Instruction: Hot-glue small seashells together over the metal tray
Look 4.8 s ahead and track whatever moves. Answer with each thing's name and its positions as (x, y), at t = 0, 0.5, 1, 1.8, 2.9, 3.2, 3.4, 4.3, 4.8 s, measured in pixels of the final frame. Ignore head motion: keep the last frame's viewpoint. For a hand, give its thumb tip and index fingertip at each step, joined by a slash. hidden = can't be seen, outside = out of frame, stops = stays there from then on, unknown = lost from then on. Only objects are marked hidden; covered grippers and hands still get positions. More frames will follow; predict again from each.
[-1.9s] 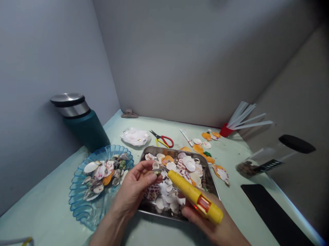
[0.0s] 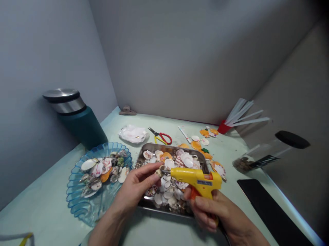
yellow hot glue gun: (199, 181) (198, 181) (198, 180) (199, 180) (197, 182) (197, 182) (198, 183) (199, 183) (194, 188)
small seashell cluster: (160, 172) (160, 170) (159, 169) (158, 166) (154, 163) stops
left hand: (160, 175)/(163, 164) (160, 173)/(161, 164) (159, 174)/(160, 163) (158, 171)/(156, 162) (156, 170)/(152, 161) (157, 170)/(153, 161) (157, 170)/(154, 162) (155, 169)/(152, 160) (157, 171)/(151, 162)
right hand: (194, 199)/(185, 199) (190, 197)/(183, 198) (190, 198)/(184, 200) (191, 196)/(183, 196) (186, 197)/(180, 194) (186, 197)/(180, 194) (186, 196)/(180, 193) (187, 197)/(181, 194) (183, 205)/(177, 197)

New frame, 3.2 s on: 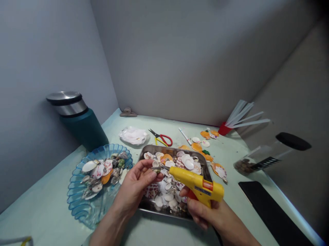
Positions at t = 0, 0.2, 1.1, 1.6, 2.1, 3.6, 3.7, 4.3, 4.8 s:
right hand: (187, 199)/(181, 196) (187, 199)/(180, 195) (188, 199)/(182, 196) (183, 207)/(178, 199) (183, 208)/(178, 198) (190, 197)/(183, 199) (190, 196)/(183, 199) (188, 196)/(183, 199) (187, 199)/(179, 199)

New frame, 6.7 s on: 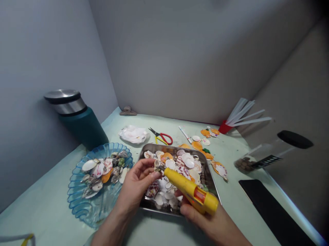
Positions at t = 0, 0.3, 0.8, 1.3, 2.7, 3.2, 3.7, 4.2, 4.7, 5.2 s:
yellow hot glue gun: (191, 190) (189, 193) (186, 195) (186, 195) (187, 197) (187, 197) (187, 197) (189, 197) (189, 194) (189, 193)
left hand: (160, 172)/(155, 162) (158, 170)/(155, 162) (155, 166)/(155, 162) (156, 168)/(155, 160) stops
right hand: (179, 205)/(175, 197) (179, 207)/(178, 192) (175, 205)/(179, 206) (176, 206)/(178, 205) (177, 209)/(177, 205) (177, 208)/(177, 203) (177, 208)/(178, 206) (177, 207)/(178, 203) (178, 208)/(177, 193) (180, 209)/(177, 192)

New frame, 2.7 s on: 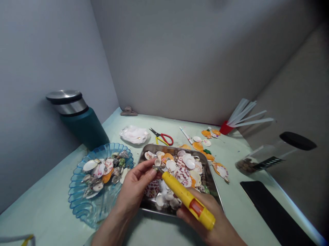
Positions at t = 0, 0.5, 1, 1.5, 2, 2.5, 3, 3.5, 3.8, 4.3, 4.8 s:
yellow hot glue gun: (188, 199) (188, 199) (188, 198) (190, 198) (190, 196) (189, 194) (193, 195) (190, 196) (190, 195) (193, 196) (190, 197)
right hand: (177, 210)/(177, 206) (178, 209)/(177, 205) (178, 209)/(179, 208) (178, 208)/(178, 205) (179, 209)/(178, 194) (180, 211)/(178, 193) (181, 209)/(179, 195) (180, 211)/(178, 197) (180, 210)/(178, 193) (181, 210)/(179, 194) (179, 209)/(178, 200)

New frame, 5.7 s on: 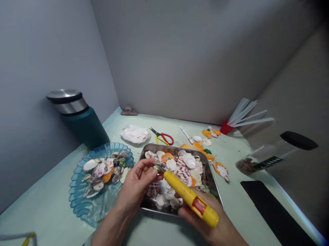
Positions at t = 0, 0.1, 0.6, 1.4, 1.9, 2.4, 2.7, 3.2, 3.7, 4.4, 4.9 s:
yellow hot glue gun: (190, 197) (191, 198) (191, 197) (195, 194) (195, 196) (194, 196) (194, 195) (194, 193) (196, 193) (193, 195) (192, 195)
right hand: (179, 211)/(177, 200) (180, 212)/(178, 198) (181, 212)/(177, 195) (183, 207)/(181, 195) (183, 209)/(181, 194) (183, 210)/(181, 191) (183, 211)/(181, 191) (181, 209)/(179, 194) (182, 205)/(180, 198) (182, 210)/(180, 191) (182, 210)/(181, 192)

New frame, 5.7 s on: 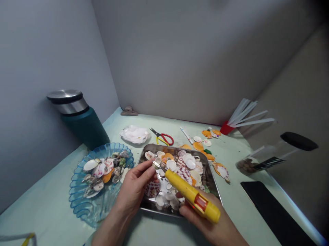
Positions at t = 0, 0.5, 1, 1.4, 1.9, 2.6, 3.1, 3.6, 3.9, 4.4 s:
yellow hot glue gun: (192, 195) (195, 193) (191, 198) (191, 197) (192, 197) (206, 182) (205, 182) (206, 181) (206, 182) (209, 178)
small seashell cluster: (157, 163) (156, 163) (158, 166) (159, 167) (158, 166) (135, 165) (84, 177) hidden hidden hidden
left hand: (156, 167)/(157, 161) (157, 167)/(156, 161) (158, 170)/(157, 162) (159, 171)/(158, 163) (158, 170)/(157, 162) (134, 169)/(134, 163) (83, 177)/(86, 173) (88, 179)/(89, 177) (146, 186)/(149, 184) (156, 185)/(158, 185)
right hand: (182, 211)/(180, 193) (183, 204)/(180, 198) (180, 211)/(177, 193) (181, 210)/(178, 192) (182, 210)/(179, 193) (188, 189)/(187, 182) (187, 192)/(186, 185) (187, 189)/(186, 182) (189, 187)/(187, 182) (193, 183)/(191, 179)

